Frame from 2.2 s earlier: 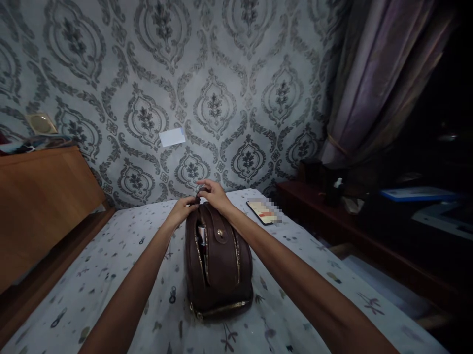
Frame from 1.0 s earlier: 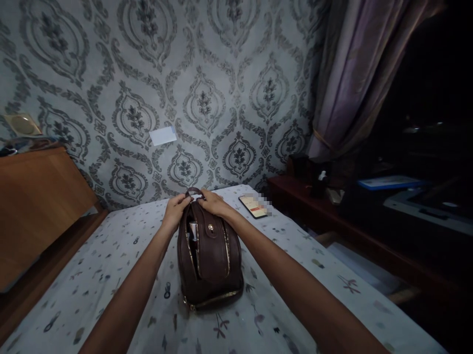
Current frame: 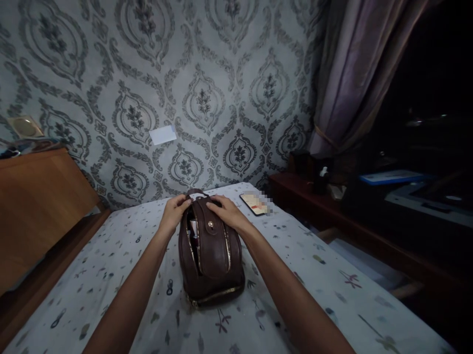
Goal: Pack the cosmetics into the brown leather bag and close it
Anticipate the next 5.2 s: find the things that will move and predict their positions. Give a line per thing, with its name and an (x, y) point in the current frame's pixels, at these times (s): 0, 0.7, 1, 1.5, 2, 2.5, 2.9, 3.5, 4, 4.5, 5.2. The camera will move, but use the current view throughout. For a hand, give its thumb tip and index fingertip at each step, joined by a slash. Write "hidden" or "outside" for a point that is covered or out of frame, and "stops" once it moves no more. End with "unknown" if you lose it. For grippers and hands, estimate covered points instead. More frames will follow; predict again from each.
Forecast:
brown leather bag: (211, 251) (209, 253) (209, 252) (209, 253) (210, 251) (210, 254) (209, 252) (207, 259) (205, 259) (208, 253) (209, 251)
left hand: (192, 200)/(191, 206) (209, 191)/(209, 193) (206, 189)/(205, 192) (209, 190)/(207, 194) (209, 193)/(207, 196) (191, 200)/(191, 203) (190, 200)/(192, 203) (189, 200)/(191, 202) (192, 204)/(193, 203) (193, 221)/(194, 203) (196, 220)/(197, 204)
right hand: (208, 203)/(206, 197) (215, 203)/(206, 198) (216, 202)/(205, 198) (217, 201)/(206, 195) (215, 204)/(208, 197) (218, 228)/(215, 214) (220, 232)/(216, 217) (196, 224)/(200, 211) (195, 222)/(192, 209) (215, 213)/(209, 211) (213, 217)/(208, 208)

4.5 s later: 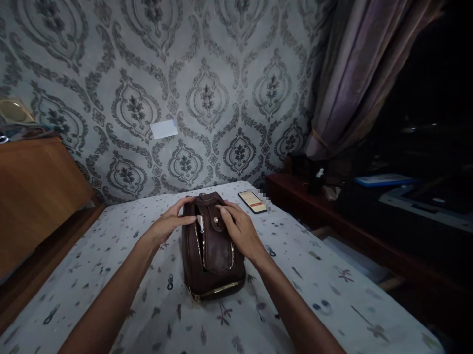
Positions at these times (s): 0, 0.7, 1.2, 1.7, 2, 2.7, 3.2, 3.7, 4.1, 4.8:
left hand: (197, 216)/(197, 198) (199, 215)/(200, 199) (198, 217)/(199, 203) (202, 219)/(198, 205) (194, 206)/(193, 202) (191, 205)/(197, 197) (192, 194)/(193, 197) (192, 195)/(192, 200) (194, 199)/(195, 203) (194, 201)/(195, 207)
right hand: (221, 208)/(212, 206) (218, 212)/(211, 204) (217, 214)/(212, 203) (206, 221)/(207, 202) (205, 223)/(203, 205) (205, 223)/(201, 210) (205, 224)/(201, 210) (205, 224)/(201, 210) (205, 224)/(201, 210) (208, 225)/(198, 219)

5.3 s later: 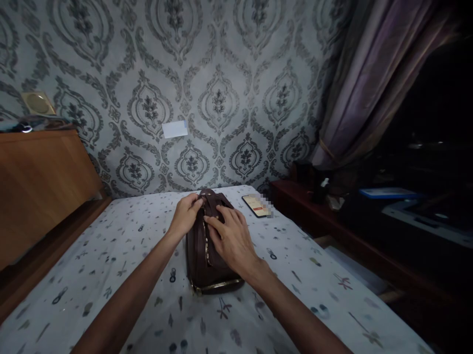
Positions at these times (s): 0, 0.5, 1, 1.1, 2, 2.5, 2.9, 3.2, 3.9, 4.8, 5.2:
brown leather bag: (211, 251) (212, 250) (215, 248) (215, 247) (217, 242) (218, 244) stops
left hand: (202, 200)/(199, 207) (203, 203)/(202, 210) (203, 207)/(203, 207) (203, 211)/(202, 210) (204, 227)/(208, 219) (199, 216)/(204, 214) (207, 206)/(208, 208) (204, 206)/(203, 209) (207, 210)/(203, 209) (204, 207)/(204, 208) (202, 209)/(203, 211)
right hand: (213, 224)/(203, 218) (213, 226)/(204, 219) (219, 227)/(214, 213) (223, 229)/(221, 214) (223, 219)/(222, 213) (225, 221)/(222, 212) (226, 221)/(221, 212) (227, 221)/(222, 211) (232, 219)/(233, 207) stops

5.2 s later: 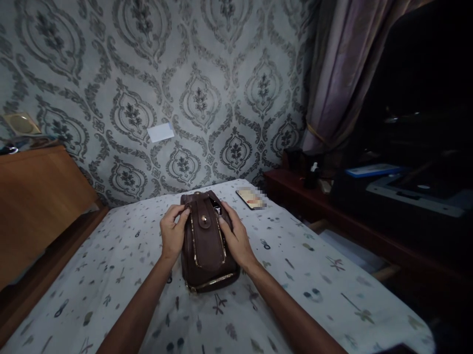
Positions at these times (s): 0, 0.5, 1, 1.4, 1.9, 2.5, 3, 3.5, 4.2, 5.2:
left hand: (188, 209)/(190, 211) (190, 214)/(192, 216) (209, 203)/(214, 195) (207, 191)/(206, 194) (212, 193)/(204, 199) (217, 200)/(212, 210) (172, 203)/(183, 194) (184, 208)/(189, 197) (193, 216)/(193, 202) (212, 202)/(214, 202)
right hand: (221, 217)/(220, 202) (219, 219)/(220, 201) (219, 219)/(219, 201) (220, 219)/(219, 201) (221, 218)/(218, 201) (227, 215)/(217, 202) (234, 210)/(221, 203) (227, 213)/(217, 203) stops

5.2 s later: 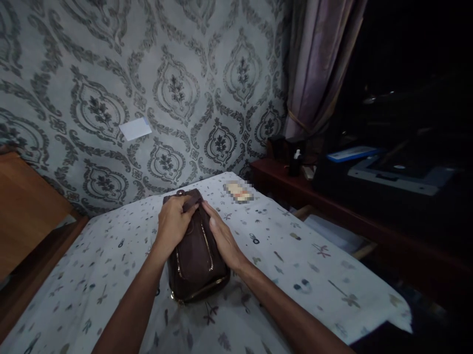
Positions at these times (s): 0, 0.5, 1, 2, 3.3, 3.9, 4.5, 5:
brown leather bag: (196, 250) (198, 249) (198, 251) (198, 254) (190, 248) (185, 252) (181, 253) (180, 251)
left hand: (195, 203)/(197, 202) (198, 205)/(199, 207) (201, 215)/(203, 214) (193, 225)/(194, 213) (169, 213)/(172, 223) (169, 218)/(172, 225) (168, 220)/(173, 215) (171, 241)/(172, 212)
right hand: (210, 217)/(200, 202) (210, 215)/(199, 201) (212, 215)/(199, 202) (203, 226)/(199, 203) (199, 230)/(197, 213) (193, 239)/(194, 214) (190, 251)/(182, 216) (191, 252)/(182, 217)

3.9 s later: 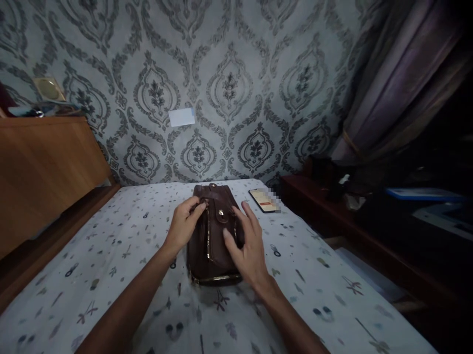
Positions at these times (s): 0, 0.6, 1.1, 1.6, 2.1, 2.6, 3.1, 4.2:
brown leather bag: (214, 238) (210, 237) (210, 236) (209, 236) (209, 236) (208, 237) (209, 239) (225, 240)
left hand: (206, 204)/(206, 211) (202, 205)/(208, 202) (202, 224)/(208, 199) (204, 224)/(208, 199) (201, 225)/(208, 202) (201, 208)/(206, 207) (203, 215)/(211, 212) (231, 223)/(235, 215)
right hand: (224, 228)/(229, 207) (218, 238)/(219, 205) (219, 239)/(219, 206) (214, 237)/(216, 207) (215, 237)/(214, 208) (214, 236)/(213, 208) (214, 237)/(213, 209) (233, 240)/(244, 215)

